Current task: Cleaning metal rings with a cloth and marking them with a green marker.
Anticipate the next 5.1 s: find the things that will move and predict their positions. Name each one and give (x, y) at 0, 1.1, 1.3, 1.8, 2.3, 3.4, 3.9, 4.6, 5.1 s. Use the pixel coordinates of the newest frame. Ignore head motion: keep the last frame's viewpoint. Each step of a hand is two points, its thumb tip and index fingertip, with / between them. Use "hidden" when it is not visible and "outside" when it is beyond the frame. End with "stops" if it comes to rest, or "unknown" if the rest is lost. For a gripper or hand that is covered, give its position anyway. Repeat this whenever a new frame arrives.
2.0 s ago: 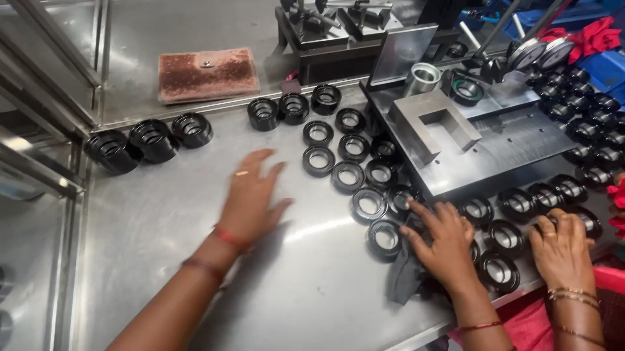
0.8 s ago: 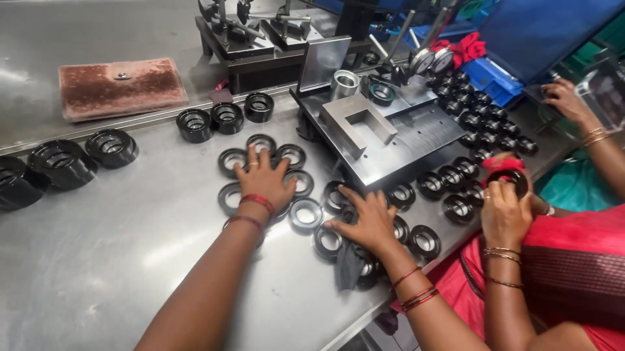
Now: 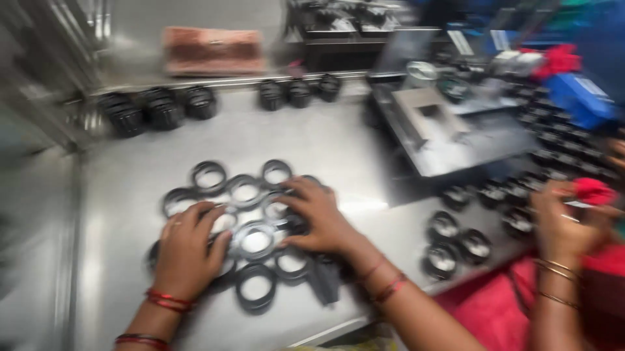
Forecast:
dark grey cloth: (323, 276) (264, 268) (260, 259) (264, 258) (291, 304) (312, 339) (249, 231) (299, 239) (284, 248)
black metal ring: hidden (262, 264) (259, 265) (263, 264) (270, 255) (292, 277) (253, 221) (227, 261) (196, 271)
black metal ring: (221, 268) (197, 270) stops
black metal ring: (223, 222) (210, 223) stops
black metal ring: (256, 241) (244, 237) stops
black metal ring: (291, 261) hidden hidden hidden hidden hidden (254, 284) stops
left hand: (229, 236)/(223, 210) (263, 307)/(249, 293) (265, 305)/(257, 282) (268, 305)/(260, 283) (242, 287)/(252, 269) (306, 314)/(286, 251) (246, 220)/(249, 217) (223, 291)/(198, 284) (198, 304)/(169, 299)
right hand: (283, 247)/(276, 201) (270, 264)/(244, 241) (277, 270)/(242, 241) (275, 271)/(247, 241) (300, 268)/(286, 246) (288, 282)/(273, 256) (242, 227)/(260, 188) (321, 238)/(316, 218) (318, 242)/(307, 230)

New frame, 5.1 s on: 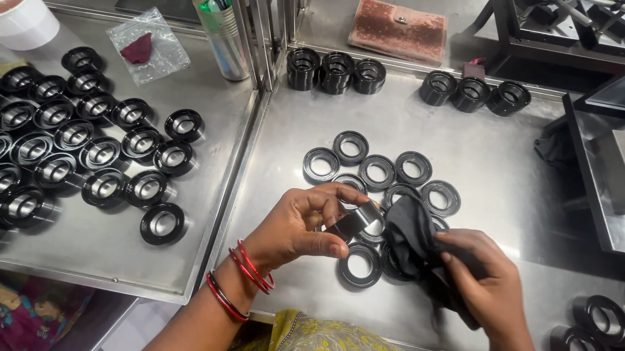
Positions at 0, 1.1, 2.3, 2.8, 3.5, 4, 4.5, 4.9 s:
dark grey cloth: (420, 244) (407, 202) (407, 202) (407, 202) (407, 202) (407, 202) (401, 222) (407, 243)
black metal ring: (353, 222) (418, 256) (436, 276) (430, 261) (490, 77) (478, 80) stops
black metal ring: (320, 165) (320, 165) (320, 165) (320, 165) (320, 165) (320, 165) (312, 168) (348, 191)
left hand: (349, 251)/(321, 233) (452, 307)/(423, 227) (463, 329)/(436, 249) (437, 271)/(419, 231) (377, 185)/(373, 167) (311, 183)/(314, 169) (318, 186)/(314, 173) (331, 201)/(346, 198)
right hand: (448, 255)/(441, 238) (415, 249)/(397, 252) (432, 268)/(416, 229) (442, 263)/(444, 225) (479, 95)/(491, 83) (473, 105)/(479, 80) (407, 276)/(397, 239) (425, 276)/(402, 232)

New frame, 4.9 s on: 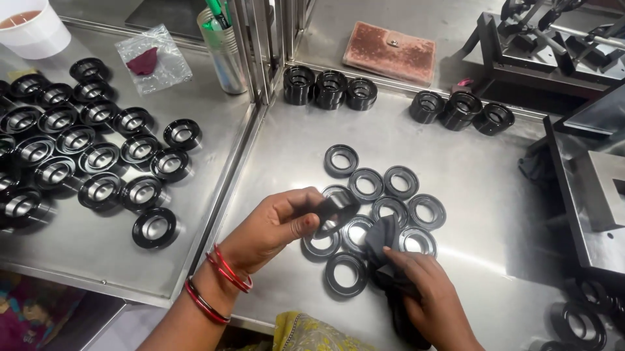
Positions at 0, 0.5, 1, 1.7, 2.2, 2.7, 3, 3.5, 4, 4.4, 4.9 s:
dark grey cloth: (389, 261) (418, 280) (409, 316) (429, 314) (404, 282) (369, 269) (386, 254) (380, 282) (379, 285) (379, 285) (412, 293)
black metal ring: (334, 211) (364, 235) (410, 263) (416, 253) (364, 233) (274, 195) stops
black metal ring: (320, 242) (320, 242) (320, 242) (320, 242) (320, 242) (320, 242) (325, 239) (375, 266) (377, 261) (381, 255) (397, 242)
left hand: (317, 220)/(332, 217) (341, 254)/(351, 242) (400, 302)/(387, 278) (388, 267)/(392, 262) (354, 209)/(384, 211) (304, 247)/(307, 225) (325, 257)/(316, 243) (368, 306)/(355, 283) (372, 304)/(359, 280) (370, 299)/(359, 277) (366, 242)/(390, 215)
right hand: (411, 295)/(388, 250) (429, 292)/(429, 243) (396, 261)/(387, 234) (426, 286)/(412, 270) (410, 292)/(391, 254) (369, 307)/(352, 254) (395, 282)/(388, 237) (366, 262)/(359, 236) (370, 261)/(361, 233) (377, 261)/(366, 231) (407, 285)/(418, 263)

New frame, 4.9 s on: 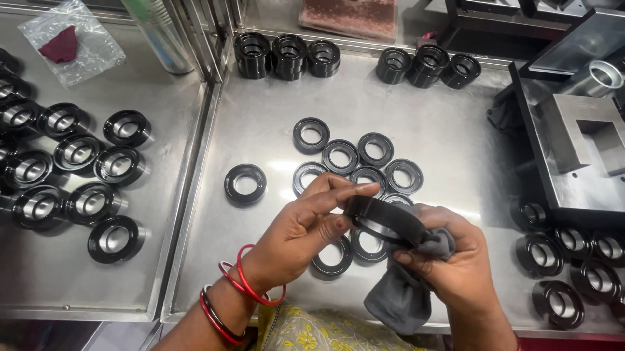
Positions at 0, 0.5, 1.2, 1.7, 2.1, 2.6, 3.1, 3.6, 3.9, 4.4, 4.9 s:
dark grey cloth: (408, 283) (396, 262) (363, 235) (386, 219) (370, 272) (391, 276) (376, 257) (416, 249) (391, 249) (372, 229) (390, 227)
black metal ring: (384, 220) (278, 249) (258, 233) (230, 233) stops
black metal ring: (311, 179) (311, 179) (311, 179) (324, 198) (368, 231) (369, 225) (329, 215) (283, 241) (225, 268) stops
black metal ring: (339, 206) (339, 206) (339, 206) (339, 206) (339, 206) (339, 206) (339, 206) (339, 206) (336, 157) (345, 232) (364, 242)
left hand: (351, 224)/(373, 189) (289, 214)/(368, 186) (298, 247)/(279, 229) (323, 211)/(315, 202) (362, 270)/(352, 246) (365, 266)/(360, 246) (330, 224)/(353, 178) (313, 250)/(307, 221) (332, 178)/(339, 153) (373, 269)/(371, 242) (378, 283)/(383, 246)
right hand: (398, 257)/(407, 233) (390, 249)/(394, 230) (364, 246)/(349, 208) (394, 226)/(399, 173) (358, 228)/(345, 201) (375, 233)/(360, 226) (372, 248)/(379, 224) (408, 232)/(410, 211) (388, 257)/(398, 202) (364, 237)/(349, 227) (375, 250)/(361, 232)

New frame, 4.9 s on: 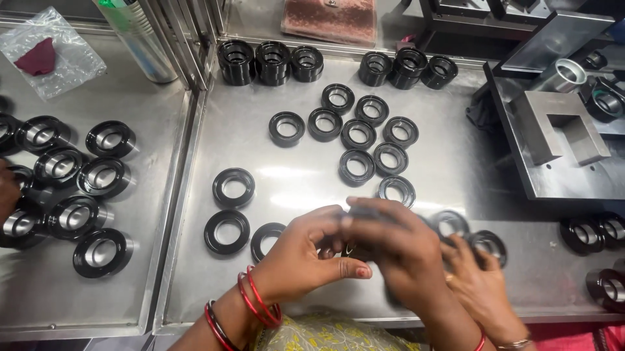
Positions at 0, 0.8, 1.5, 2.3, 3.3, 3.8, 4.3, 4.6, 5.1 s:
dark grey cloth: (376, 219) (388, 257) (381, 271) (392, 234) (377, 227) (397, 263) (398, 246) (392, 232) (407, 235)
black metal ring: (350, 234) (352, 210) (366, 230) (297, 162) (279, 157) stops
black metal ring: (286, 128) (286, 128) (286, 128) (286, 128) (383, 206) (378, 205) (364, 189) (336, 151) (322, 151)
black metal ring: (395, 192) (395, 192) (395, 192) (395, 192) (395, 192) (395, 192) (395, 192) (395, 192) (368, 153)
left hand: (366, 274)/(370, 239) (341, 219)/(363, 177) (403, 258)/(373, 208) (324, 170)/(306, 140) (368, 258)/(353, 235) (370, 250)/(359, 235) (342, 201)/(362, 176) (349, 164)/(334, 127) (359, 178)/(365, 155)
right hand: (363, 244)/(349, 226) (385, 255)/(386, 226) (348, 221)/(364, 160) (393, 246)/(391, 213) (375, 222)/(362, 190) (386, 235)/(368, 212) (382, 242)/(390, 214) (386, 240)/(390, 200) (410, 244)/(418, 199)

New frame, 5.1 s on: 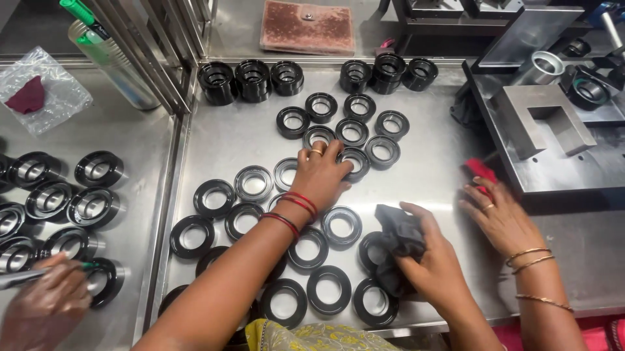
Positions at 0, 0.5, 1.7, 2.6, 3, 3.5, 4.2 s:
dark grey cloth: (398, 244) (404, 233) (421, 244) (389, 240) (403, 270) (403, 264) (390, 299)
black metal ring: (353, 163) (382, 241) (388, 193) (379, 208) stops
black metal ring: (319, 139) (319, 139) (319, 134) (374, 236) (382, 229) (362, 214) (381, 253)
left hand: (349, 187)/(353, 164) (383, 263)/(377, 245) (333, 171)/(339, 149) (384, 258)/(385, 234) (375, 264)/(376, 248) (352, 228)/(366, 184) (409, 291)/(384, 232)
right hand: (402, 252)/(407, 206) (370, 238)/(369, 209) (396, 219)/(393, 197) (388, 237)/(370, 196) (391, 243)/(372, 226) (387, 254)/(391, 227) (591, 139)/(589, 135)

